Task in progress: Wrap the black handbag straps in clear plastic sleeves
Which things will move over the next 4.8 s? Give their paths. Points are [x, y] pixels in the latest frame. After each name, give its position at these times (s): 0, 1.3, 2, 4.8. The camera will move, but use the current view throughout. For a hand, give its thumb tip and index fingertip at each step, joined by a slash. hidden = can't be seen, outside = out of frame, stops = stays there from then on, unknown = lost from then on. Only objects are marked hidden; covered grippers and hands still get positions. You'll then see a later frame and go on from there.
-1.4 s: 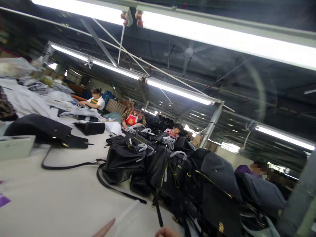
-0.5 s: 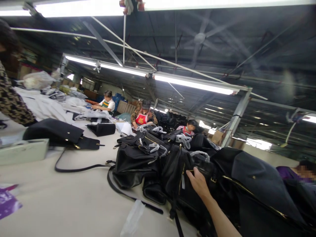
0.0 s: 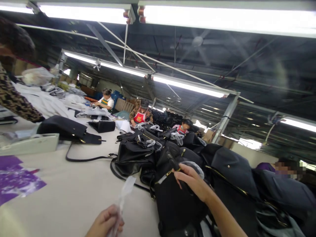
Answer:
black handbag with straps: [180, 196] [157, 207] hidden hidden
right hand: [174, 172]/[176, 176] outside/[146, 214] unknown

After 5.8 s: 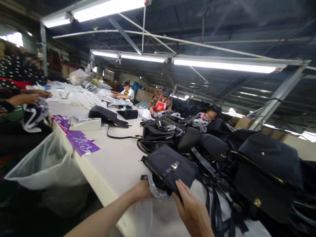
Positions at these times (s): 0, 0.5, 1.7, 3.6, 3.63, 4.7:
black handbag with straps: [170, 170] [178, 166] [174, 161] stops
clear plastic sleeve: [144, 217] [144, 217] hidden outside outside hidden
right hand: [177, 193]/[175, 182] [198, 164]/[197, 167] [185, 157]/[185, 160] unknown

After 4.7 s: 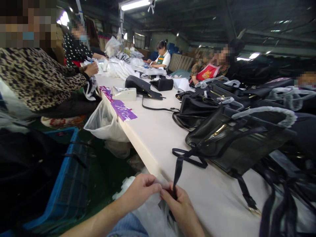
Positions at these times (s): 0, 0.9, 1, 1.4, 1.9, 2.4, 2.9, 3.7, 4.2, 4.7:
black handbag with straps: [237, 140] [239, 141] [239, 140] [238, 140] [237, 140] [236, 140] [238, 140] hidden hidden [245, 148]
clear plastic sleeve: hidden [155, 215] [157, 220] [157, 219] [154, 218] [154, 219] [155, 219] hidden hidden [156, 202]
right hand: [159, 188]/[161, 194] [216, 176]/[213, 174] [213, 175]/[209, 174] [174, 188]/[176, 173] [195, 177]/[192, 178] [192, 180]/[186, 180] [188, 181]/[182, 181] unknown

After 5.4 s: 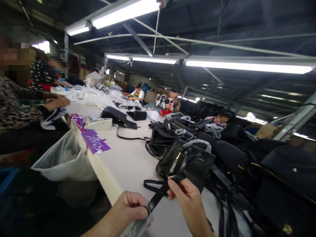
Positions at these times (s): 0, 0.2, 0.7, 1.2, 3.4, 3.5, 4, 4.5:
clear plastic sleeve: [138, 226] [129, 205] [127, 220] [122, 225] [101, 187] [99, 194] [107, 225] [111, 236]
left hand: [151, 210]/[150, 212] [159, 188]/[159, 187] [155, 186]/[157, 184] [150, 196]/[149, 207] [37, 206]/[57, 181] [87, 190]/[97, 172] [142, 201]/[141, 209] [142, 201]/[143, 217]
right hand: [170, 178]/[168, 180] [173, 166]/[172, 168] [169, 169]/[170, 171] [162, 177]/[163, 178] [160, 153]/[164, 153] [152, 158]/[155, 159] [153, 181]/[153, 183] [152, 184]/[148, 185]

